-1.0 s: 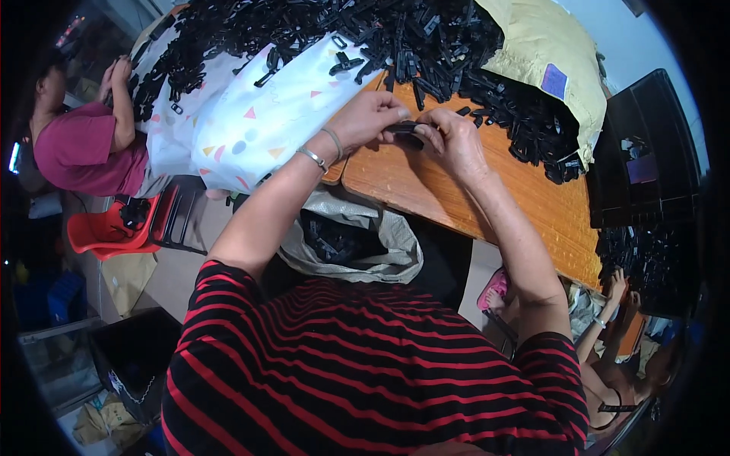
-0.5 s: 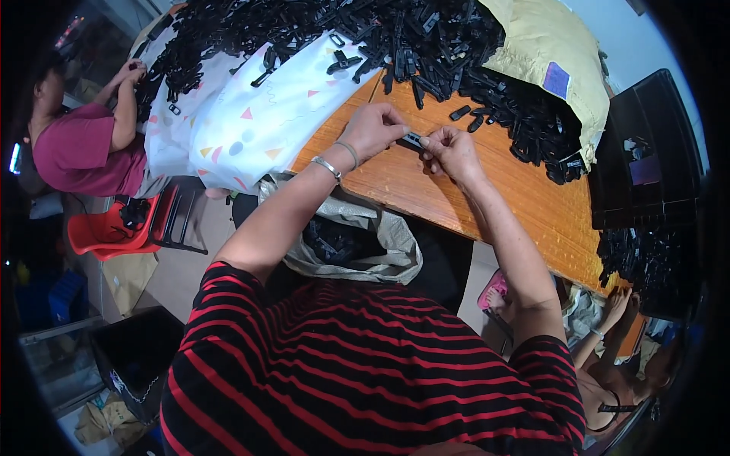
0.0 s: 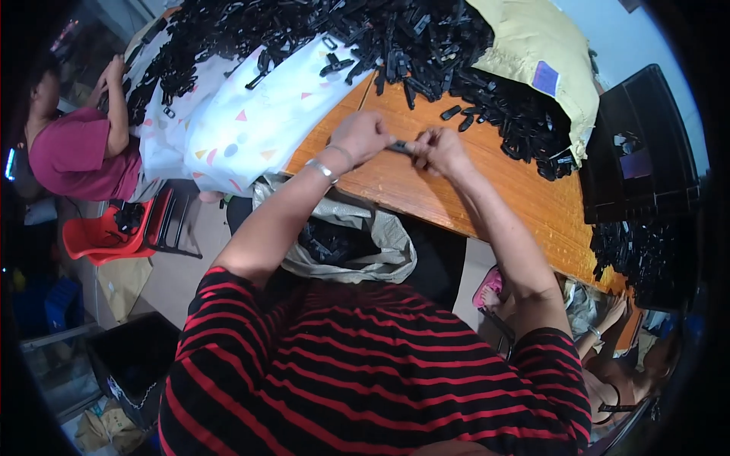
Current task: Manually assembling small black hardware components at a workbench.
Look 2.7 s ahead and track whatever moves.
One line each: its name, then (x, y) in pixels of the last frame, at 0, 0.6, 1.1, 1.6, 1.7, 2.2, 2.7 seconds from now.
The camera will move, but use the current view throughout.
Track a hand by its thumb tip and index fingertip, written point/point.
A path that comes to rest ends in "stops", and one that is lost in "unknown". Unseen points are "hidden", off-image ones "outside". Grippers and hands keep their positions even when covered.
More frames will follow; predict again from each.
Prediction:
black plastic clip: hidden hidden (385, 109) (394, 126) (400, 128) (409, 144) (407, 148)
small black plastic clip piece: (451, 112) (456, 102) (396, 151) hidden hidden hidden hidden
left hand: (392, 140)/(380, 139) (374, 85)/(381, 82) (379, 113)/(378, 102) (394, 132)/(398, 107) (403, 135)/(409, 108) (401, 132)/(395, 129) (397, 137)/(387, 136)
right hand: (406, 143)/(420, 151) (455, 115)/(450, 108) (398, 151)/(402, 145) (415, 128)/(422, 126) (411, 125)/(414, 125) (417, 142)/(419, 147) (414, 143)/(420, 150)

